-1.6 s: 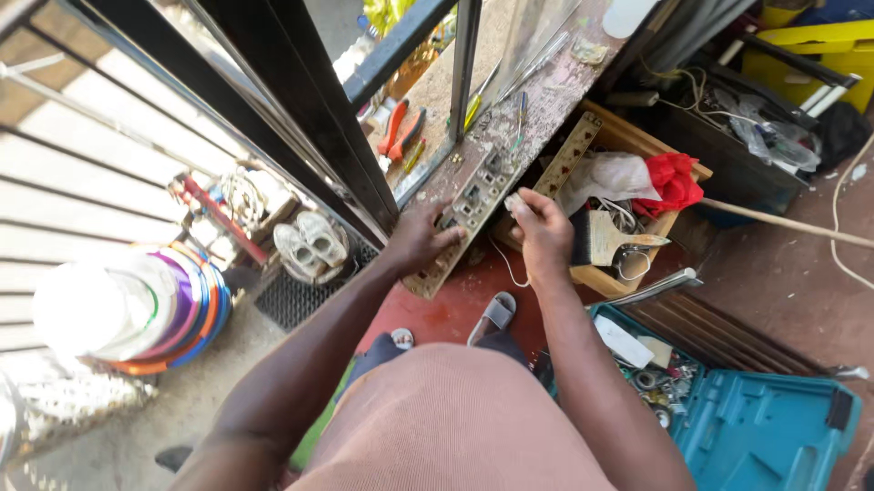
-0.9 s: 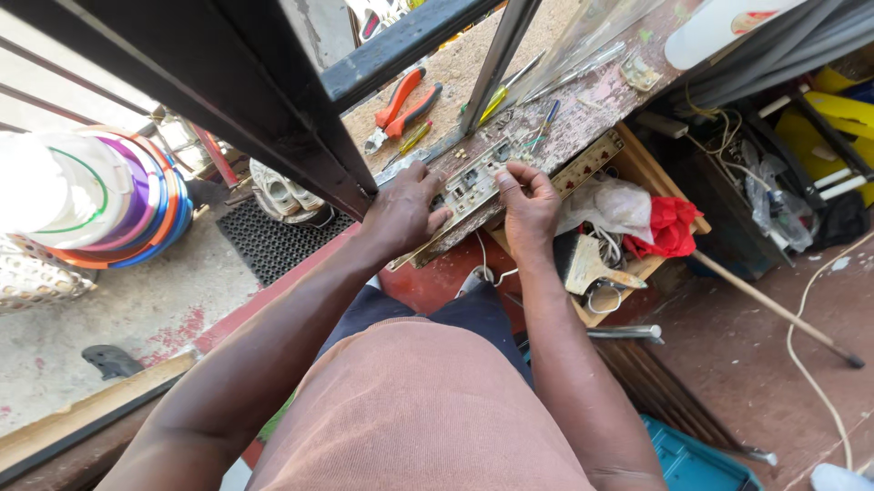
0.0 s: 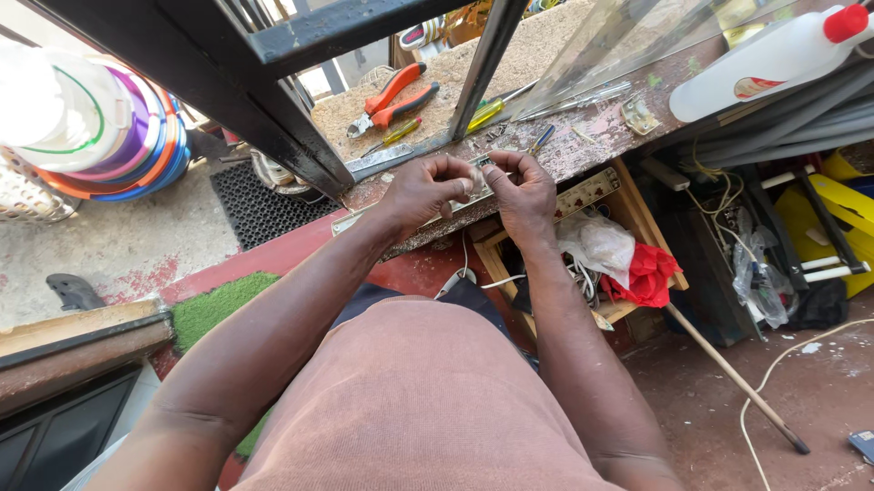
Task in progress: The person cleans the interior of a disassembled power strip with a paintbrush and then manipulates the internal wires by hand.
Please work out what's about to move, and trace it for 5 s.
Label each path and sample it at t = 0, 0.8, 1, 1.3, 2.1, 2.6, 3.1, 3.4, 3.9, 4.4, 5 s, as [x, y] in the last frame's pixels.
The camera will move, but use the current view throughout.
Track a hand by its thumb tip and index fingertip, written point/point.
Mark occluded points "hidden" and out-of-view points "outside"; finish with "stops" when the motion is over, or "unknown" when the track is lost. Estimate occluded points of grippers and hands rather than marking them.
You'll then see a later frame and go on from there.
small blue-handled screwdriver: [539, 142] [574, 150] [526, 180] [508, 173] [479, 158] [484, 159] [484, 167] [479, 169] stops
small white switch piece: [479, 162] [452, 182] hidden hidden hidden hidden hidden hidden hidden hidden hidden
left hand: [468, 182]/[470, 179] [475, 184]/[473, 174] [474, 185]/[476, 172] [465, 180]/[473, 149] [482, 208]/[471, 161] [482, 208]/[468, 161] [482, 207]/[467, 169] [482, 206]/[466, 162] [480, 202]/[471, 159] [479, 202]/[465, 155] [482, 201]/[467, 167]
right hand: [490, 167]/[495, 154] [590, 147]/[595, 140] [541, 178]/[547, 168] [507, 174]/[521, 163] [493, 171]/[505, 152] [490, 167]/[498, 148] [495, 175]/[503, 163] [491, 175]/[496, 164] [483, 181]/[490, 178] stops

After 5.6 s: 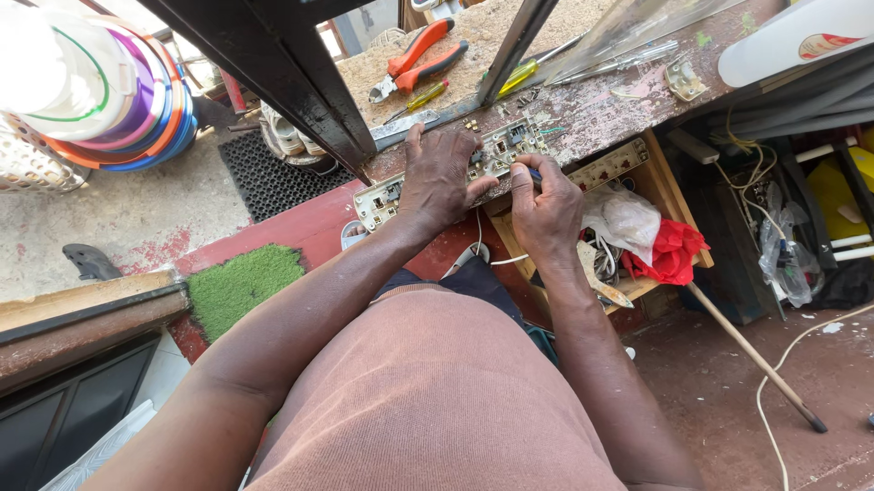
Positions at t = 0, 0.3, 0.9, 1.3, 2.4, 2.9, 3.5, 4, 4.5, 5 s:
small blue-handled screwdriver: [526, 172] [520, 169] [518, 164] [518, 163] [518, 161] [522, 133] [495, 157] [508, 164] [525, 160] [532, 161]
right hand: [516, 166]/[518, 162] [508, 163]/[513, 160] [504, 159]/[510, 158] [499, 172]/[508, 160] [516, 164]/[515, 154] [540, 150]/[530, 138] [488, 163]/[496, 152] [498, 164]/[499, 164] [511, 164]/[510, 158] [525, 169]/[529, 159]

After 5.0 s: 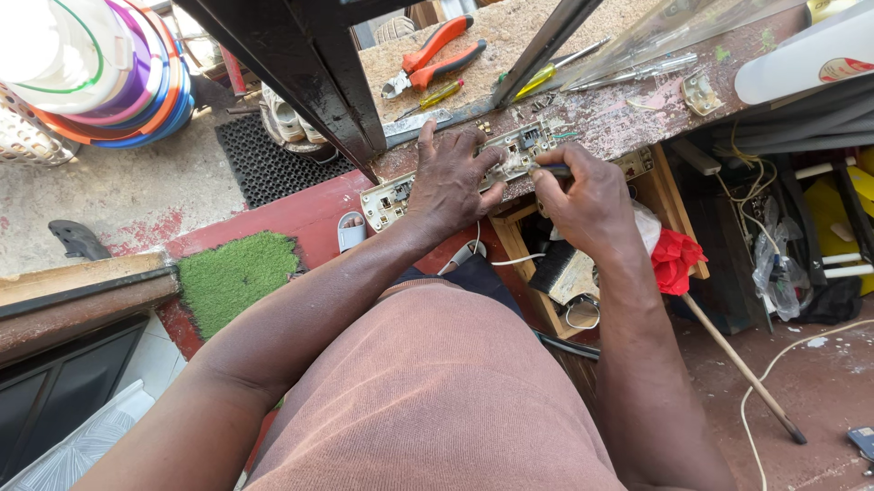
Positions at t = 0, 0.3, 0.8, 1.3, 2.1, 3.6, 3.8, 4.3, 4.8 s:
small blue-handled screwdriver: [548, 168] [536, 160] [531, 153] [530, 149] [527, 143] [547, 153] [545, 151] [546, 150] [553, 141]
left hand: [502, 185]/[501, 153] [502, 186]/[500, 158] [502, 183]/[496, 155] [502, 180]/[490, 140] [502, 182]/[490, 144] [502, 182]/[498, 152] [501, 185]/[502, 155] [502, 183]/[498, 150] [499, 167]/[500, 157]
right hand: [541, 176]/[544, 166] [524, 164]/[530, 154] [518, 152]/[527, 149] [503, 142]/[515, 138] [515, 138]/[524, 144] [534, 146]/[544, 145] [531, 145]/[537, 147] [531, 143]/[541, 145] [537, 133]/[540, 139]

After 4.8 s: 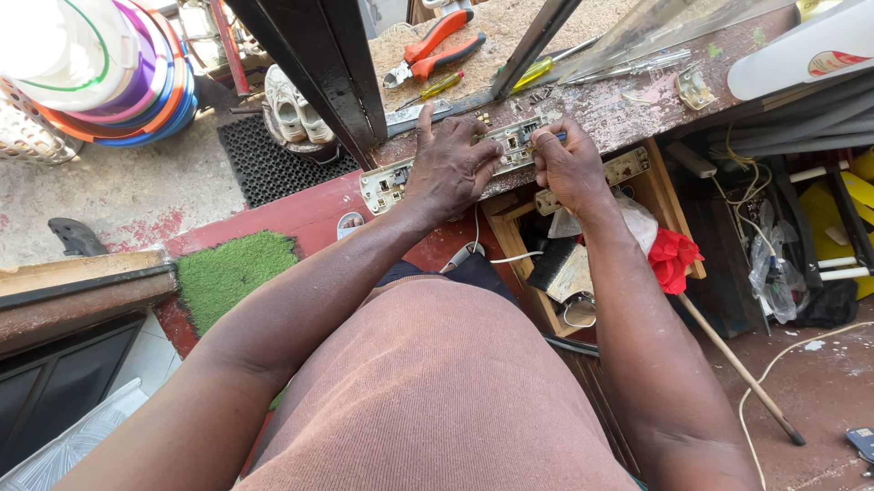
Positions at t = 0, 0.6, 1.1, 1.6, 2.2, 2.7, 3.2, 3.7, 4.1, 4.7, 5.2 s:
small blue-handled screwdriver: [550, 139] [562, 156] [579, 157] [577, 153] [551, 144] [529, 146] [531, 145] [549, 149] [537, 141] [536, 143] [530, 147]
left hand: [499, 163]/[499, 154] [492, 149]/[489, 141] [502, 136]/[503, 132] [507, 151]/[507, 146] [493, 137]/[494, 134] [499, 138]/[500, 132] [504, 136]/[505, 129] [509, 175]/[508, 107] [505, 176]/[515, 125] stops
right hand: [535, 131]/[538, 137] [569, 145]/[565, 149] [580, 148]/[579, 152] [566, 143]/[569, 148] [538, 131]/[544, 135] [519, 144]/[528, 141] [524, 144]/[532, 139] [538, 142]/[546, 140] [528, 137]/[536, 132] [523, 141]/[533, 137] [522, 142]/[530, 139]

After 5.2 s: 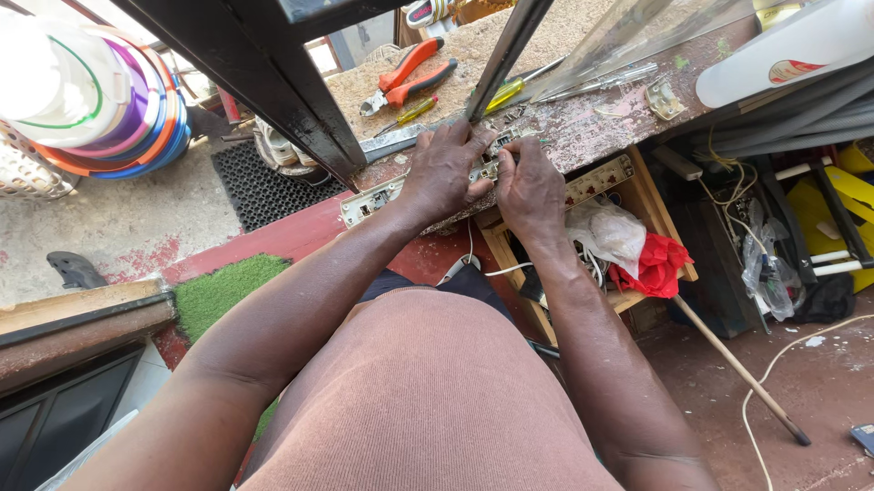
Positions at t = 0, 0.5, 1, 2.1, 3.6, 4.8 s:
small blue-handled screwdriver: [512, 155] [517, 161] [526, 167] [536, 168] [544, 164] [524, 158]
left hand: [490, 187]/[494, 131] [495, 185]/[497, 142] [492, 189]/[489, 139] [480, 135]/[475, 134] [451, 133]/[457, 125] [461, 152]/[461, 148]
right hand: [503, 151]/[512, 148] [507, 157]/[513, 151] [515, 162]/[521, 162] [523, 162]/[538, 147] [525, 164]/[530, 135] [506, 156]/[516, 151]

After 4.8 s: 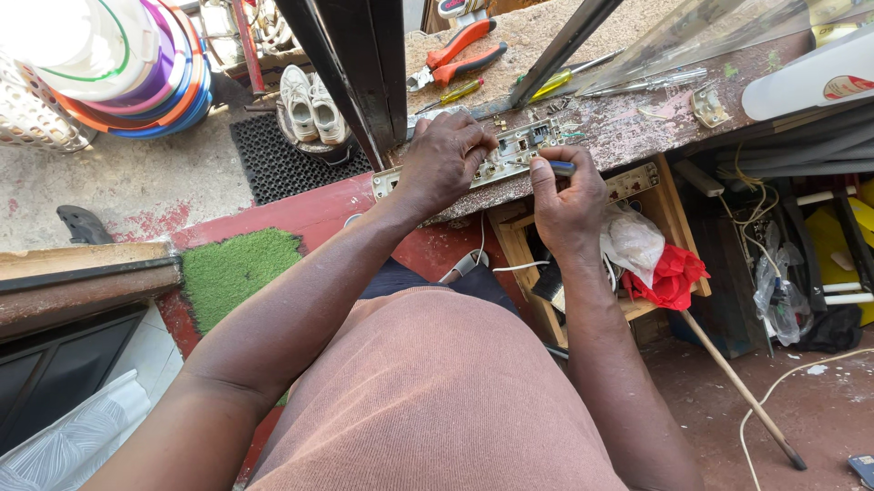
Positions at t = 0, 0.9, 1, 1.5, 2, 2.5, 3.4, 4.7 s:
small blue-handled screwdriver: [553, 164] [523, 158] [522, 157] [507, 160] [522, 157] [507, 157] [521, 141] [531, 155]
left hand: [490, 151]/[490, 147] [479, 159]/[490, 149] [479, 159]/[493, 151] [481, 166]/[486, 155] [477, 167]/[488, 156] [478, 172]/[490, 137] [476, 166]/[480, 159] [475, 151]/[475, 148]
right hand: [536, 160]/[546, 156] [510, 159]/[521, 147] [509, 160]/[521, 148] [499, 166]/[506, 149] [512, 159]/[521, 149] [500, 160]/[506, 145] [507, 151]/[509, 140] [513, 155]/[521, 154]

